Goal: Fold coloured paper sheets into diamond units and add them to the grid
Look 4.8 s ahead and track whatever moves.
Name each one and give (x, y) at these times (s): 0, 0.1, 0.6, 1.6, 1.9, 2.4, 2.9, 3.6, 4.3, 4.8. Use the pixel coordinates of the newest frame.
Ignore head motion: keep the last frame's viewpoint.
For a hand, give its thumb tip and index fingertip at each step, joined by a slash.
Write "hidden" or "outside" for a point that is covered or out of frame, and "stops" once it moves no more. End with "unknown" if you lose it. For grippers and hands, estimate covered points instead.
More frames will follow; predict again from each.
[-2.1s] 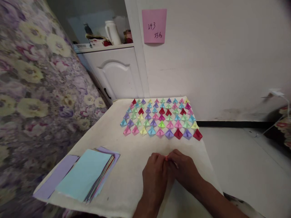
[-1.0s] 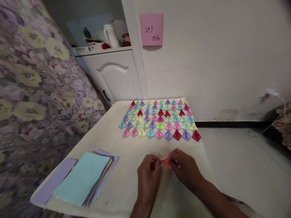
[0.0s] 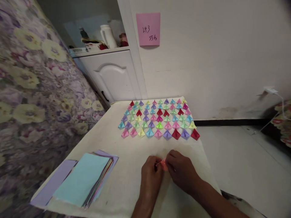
left hand: (158, 164)/(163, 165) (158, 165)/(163, 166) (159, 164)/(163, 169) (162, 164)/(166, 168) (159, 161)/(162, 161) (162, 168)/(163, 162) (162, 167)/(164, 168) (160, 167)/(164, 168) (156, 170)/(160, 174) (153, 168)/(158, 165)
right hand: (171, 164)/(170, 168) (171, 164)/(170, 169) (168, 165)/(167, 170) (168, 165)/(167, 169) (172, 163)/(170, 160) (172, 163)/(169, 162) (171, 165)/(171, 167) (174, 162)/(172, 163) (171, 166)/(170, 169) (171, 167)/(170, 167)

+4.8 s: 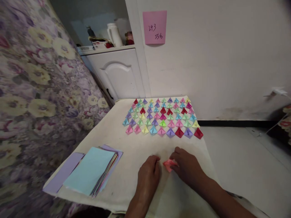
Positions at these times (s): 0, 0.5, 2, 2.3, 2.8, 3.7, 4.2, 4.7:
coral pink folded paper diamond: (169, 165) (167, 166) (171, 166) (172, 166) (169, 163) (161, 153) (161, 154) (154, 154)
left hand: (157, 163)/(161, 161) (158, 165)/(163, 163) (164, 162)/(167, 163) (167, 166)/(171, 163) (164, 162)/(168, 165) (161, 154)/(160, 152) (163, 156)/(163, 153) (151, 154)/(152, 159)
right hand: (174, 163)/(173, 163) (171, 164)/(171, 167) (181, 159)/(176, 160) (181, 158)/(176, 159) (181, 157)/(177, 159) (177, 154)/(173, 156) stops

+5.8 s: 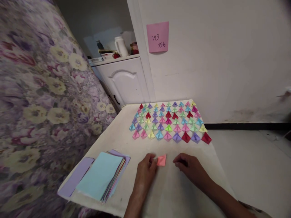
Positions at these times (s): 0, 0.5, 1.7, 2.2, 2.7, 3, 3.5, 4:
left hand: (156, 159)/(157, 158) (155, 163)/(157, 162) (156, 165)/(161, 160) (160, 167)/(167, 164) (159, 167)/(163, 160) (157, 167)/(162, 160) (158, 168)/(163, 162) (158, 169)/(163, 163)
right hand: (178, 163)/(176, 165) (177, 165)/(174, 166) (166, 162)/(162, 165) (168, 164)/(165, 166) (171, 165)/(166, 163) (176, 163)/(170, 160) (169, 162)/(166, 165) (170, 163)/(169, 168)

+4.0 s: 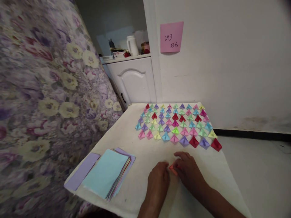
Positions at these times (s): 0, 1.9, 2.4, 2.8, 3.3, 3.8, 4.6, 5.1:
coral pink folded paper diamond: (173, 169) (133, 136) (135, 134) (134, 133) (134, 133) (134, 135) stops
left hand: (165, 171)/(170, 166) (129, 135)/(127, 133) (132, 135)/(129, 133) stops
right hand: (177, 167)/(176, 171) (187, 169)/(182, 170) (186, 170)/(181, 171) (186, 170)/(181, 172) stops

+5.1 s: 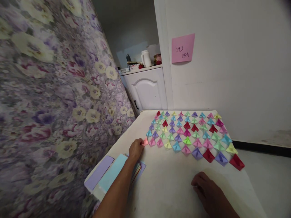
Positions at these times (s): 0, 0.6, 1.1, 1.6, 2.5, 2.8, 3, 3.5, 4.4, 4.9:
light blue paper sheet: (113, 172) (113, 172) (113, 172) (113, 172) (113, 172) (113, 172) (113, 172) (113, 172) (113, 172) (122, 172)
left hand: (144, 144)/(143, 142) (142, 146)/(144, 144) (142, 145)/(144, 144) (145, 144)/(143, 141) (138, 146)/(141, 142) (125, 158)/(128, 158) (115, 180)/(119, 177) (128, 191)/(127, 182) (127, 189)/(127, 187) (123, 190)/(126, 189)
right hand: (198, 186)/(194, 188) (198, 187)/(194, 189) (197, 187)/(193, 189) (197, 187)/(194, 190) (198, 189)/(194, 191) (197, 189)/(196, 193) (198, 191)/(196, 195) (198, 194)/(197, 198) (199, 195)/(197, 198) (199, 197)/(196, 198)

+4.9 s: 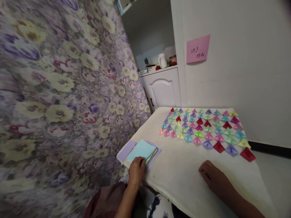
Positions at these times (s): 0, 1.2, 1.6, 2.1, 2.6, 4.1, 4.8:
light blue paper sheet: (142, 151) (186, 167) (189, 165) (185, 175) (186, 176) (187, 174) (167, 177)
left hand: (144, 161)/(146, 161) (185, 191)/(190, 187) (169, 171)/(169, 161) (175, 172)/(173, 162) (174, 171)/(173, 162) (179, 174)/(179, 165) (161, 171)/(161, 164)
right hand: (204, 174)/(202, 175) (197, 171)/(191, 168) (203, 166)/(195, 163) (197, 172)/(192, 172) (197, 173)/(192, 172) (197, 169)/(192, 167) (192, 175)/(191, 173)

